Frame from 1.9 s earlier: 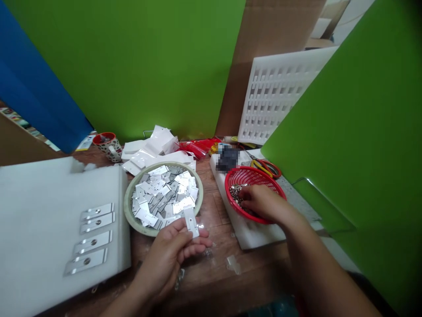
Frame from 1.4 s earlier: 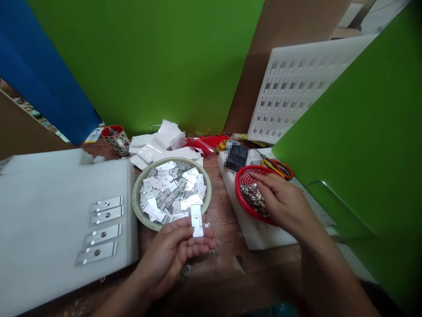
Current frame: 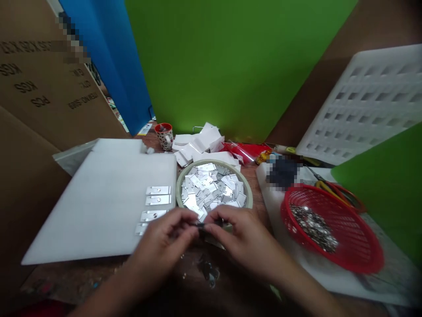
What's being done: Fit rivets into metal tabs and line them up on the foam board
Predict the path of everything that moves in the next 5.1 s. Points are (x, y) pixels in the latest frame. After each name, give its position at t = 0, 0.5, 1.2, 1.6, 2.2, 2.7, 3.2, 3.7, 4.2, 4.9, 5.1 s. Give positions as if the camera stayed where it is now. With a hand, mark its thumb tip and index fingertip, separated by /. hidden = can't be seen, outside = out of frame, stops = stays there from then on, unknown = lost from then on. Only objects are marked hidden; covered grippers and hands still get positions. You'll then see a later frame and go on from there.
silver metal tab: (200, 225) (158, 179) (160, 180) (160, 180) (155, 180) (154, 180) (154, 180) (160, 179) stops
left hand: (194, 223)/(198, 215) (144, 197)/(161, 190) (143, 195)/(158, 189) (144, 196)/(161, 189) (147, 188)/(149, 189) (148, 189)/(147, 189) (148, 189)/(148, 189) (150, 197)/(150, 191) (240, 253)/(244, 248) (249, 237)/(251, 247) (253, 235)/(259, 249)
right hand: (208, 220)/(206, 225) (160, 178)/(160, 177) (177, 168)/(174, 169) (202, 182)/(199, 183) (158, 188)/(159, 187) (158, 188)/(159, 184) (161, 187)/(159, 184) (196, 177)/(192, 177) (233, 183)/(233, 179) (265, 239)/(252, 234) (312, 225)/(303, 223)

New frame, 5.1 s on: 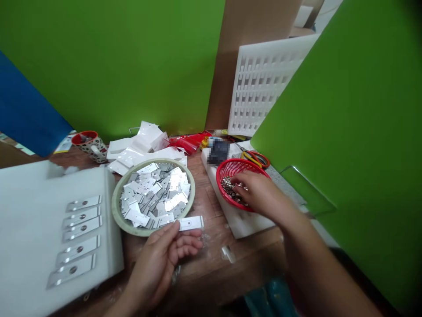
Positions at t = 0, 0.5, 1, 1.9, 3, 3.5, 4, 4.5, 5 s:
silver metal tab: (191, 224) (182, 218) (184, 239) (206, 195) stops
silver metal tab: hidden hidden hidden (173, 198) (179, 227) (178, 216) (179, 221) (175, 225) (160, 240)
left hand: (185, 222)/(194, 232) (168, 223)/(182, 225) (178, 238)/(188, 243) (168, 199)/(168, 203) (175, 221)/(180, 224) (176, 219)/(173, 214) (180, 233)/(178, 213) (177, 225)/(177, 230) (166, 232)/(165, 240)
right hand: (234, 192)/(230, 192) (239, 183)/(239, 185) (195, 239)/(194, 243) (209, 224)/(206, 227) (189, 211)/(189, 210) (196, 208)/(196, 208) (187, 208)/(190, 210) (186, 224)/(179, 221) (181, 244)/(166, 233)

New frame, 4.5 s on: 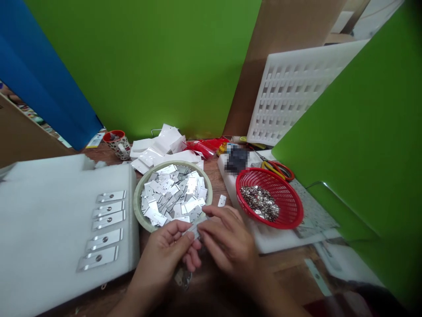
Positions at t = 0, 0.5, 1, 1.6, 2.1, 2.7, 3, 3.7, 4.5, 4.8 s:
silver metal tab: (196, 229) (181, 242) (165, 252) (92, 186) (99, 189) (109, 184) stops
silver metal tab: hidden hidden hidden hidden hidden (152, 215) (164, 222) (185, 221) (186, 230) (179, 236)
left hand: (198, 230)/(196, 234) (187, 235)/(185, 243) (172, 242)/(169, 256) (85, 187)/(91, 188) (74, 198)/(83, 193) (169, 266)/(176, 258) (169, 230)/(171, 216) (187, 220)/(190, 214) (187, 227)/(194, 223) (182, 230)/(188, 228)
right hand: (207, 229)/(200, 226) (202, 250)/(186, 236) (188, 259)/(170, 248) (107, 190)/(106, 189) (107, 188)/(106, 188) (163, 217)/(166, 218) (177, 232)/(176, 235) (257, 200)/(257, 203) (204, 228)/(197, 227) (187, 239)/(180, 234)

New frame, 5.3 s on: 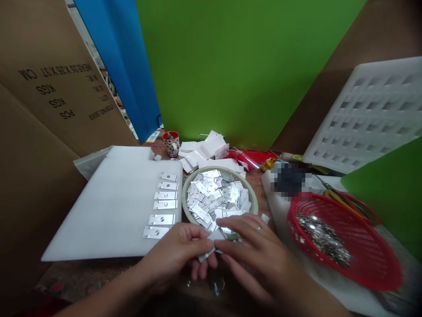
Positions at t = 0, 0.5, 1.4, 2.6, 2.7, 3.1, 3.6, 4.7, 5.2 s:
silver metal tab: (211, 243) (174, 168) stops
silver metal tab: hidden hidden hidden (248, 225) (248, 226) (242, 228) (250, 232) (198, 244) (183, 237)
left hand: (217, 240)/(215, 253) (174, 169)/(167, 171) (163, 175)/(170, 168) (251, 234)/(245, 226) (249, 236)/(244, 227) (243, 233)/(238, 228) (247, 235)/(248, 233) (201, 241)/(211, 245) (177, 241)/(188, 246)
right hand: (231, 249)/(217, 241) (179, 168)/(179, 168) (220, 170)/(218, 170) (322, 227)/(315, 222) (326, 237)/(324, 237) (320, 239)/(320, 241) (281, 237)/(271, 235) (208, 242)/(205, 243) (185, 243)/(181, 231)

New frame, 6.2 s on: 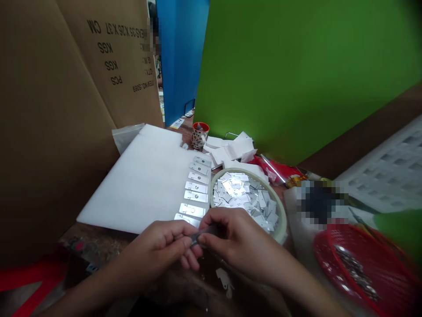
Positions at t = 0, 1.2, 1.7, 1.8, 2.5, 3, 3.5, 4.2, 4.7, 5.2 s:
silver metal tab: (203, 233) (147, 206) (156, 205) stops
silver metal tab: hidden hidden hidden hidden hidden (267, 224) (276, 249) (272, 246) (278, 253) (296, 260)
left hand: (196, 237)/(204, 247) (133, 201)/(131, 203) unknown
right hand: (203, 237)/(201, 238) (159, 202)/(157, 199) (184, 197)/(176, 196) (232, 193)/(224, 193) (277, 224)/(270, 217) (282, 225)/(280, 225) (359, 258)/(342, 245) (381, 259)/(356, 243) (394, 264)/(384, 256) (293, 261)/(291, 261)

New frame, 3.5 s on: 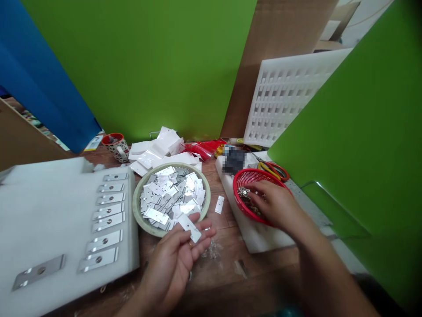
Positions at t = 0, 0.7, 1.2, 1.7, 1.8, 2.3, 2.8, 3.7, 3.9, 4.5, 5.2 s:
silver metal tab: (189, 228) (183, 229) (185, 233) (189, 234) (186, 233) (182, 229) (180, 219) (184, 227) (199, 248) (212, 206) (216, 203)
left hand: (193, 229)/(196, 215) (179, 224)/(197, 219) (188, 235)/(186, 220) (186, 252)/(192, 223) (184, 254)/(191, 223) (185, 240)/(183, 213) (181, 225)/(175, 211) (187, 233)/(187, 220) (195, 257)/(197, 247) (180, 221)/(194, 221) (189, 195)/(186, 201)
right hand: (248, 195)/(241, 190) (261, 186)/(251, 182) (264, 187)/(262, 183) (192, 234)/(186, 237) (192, 230)/(186, 231) (193, 221)/(190, 222) (192, 217)/(189, 218) (188, 219)/(186, 219) (204, 231)/(200, 236) (225, 215)/(212, 206) (220, 217)/(216, 219)

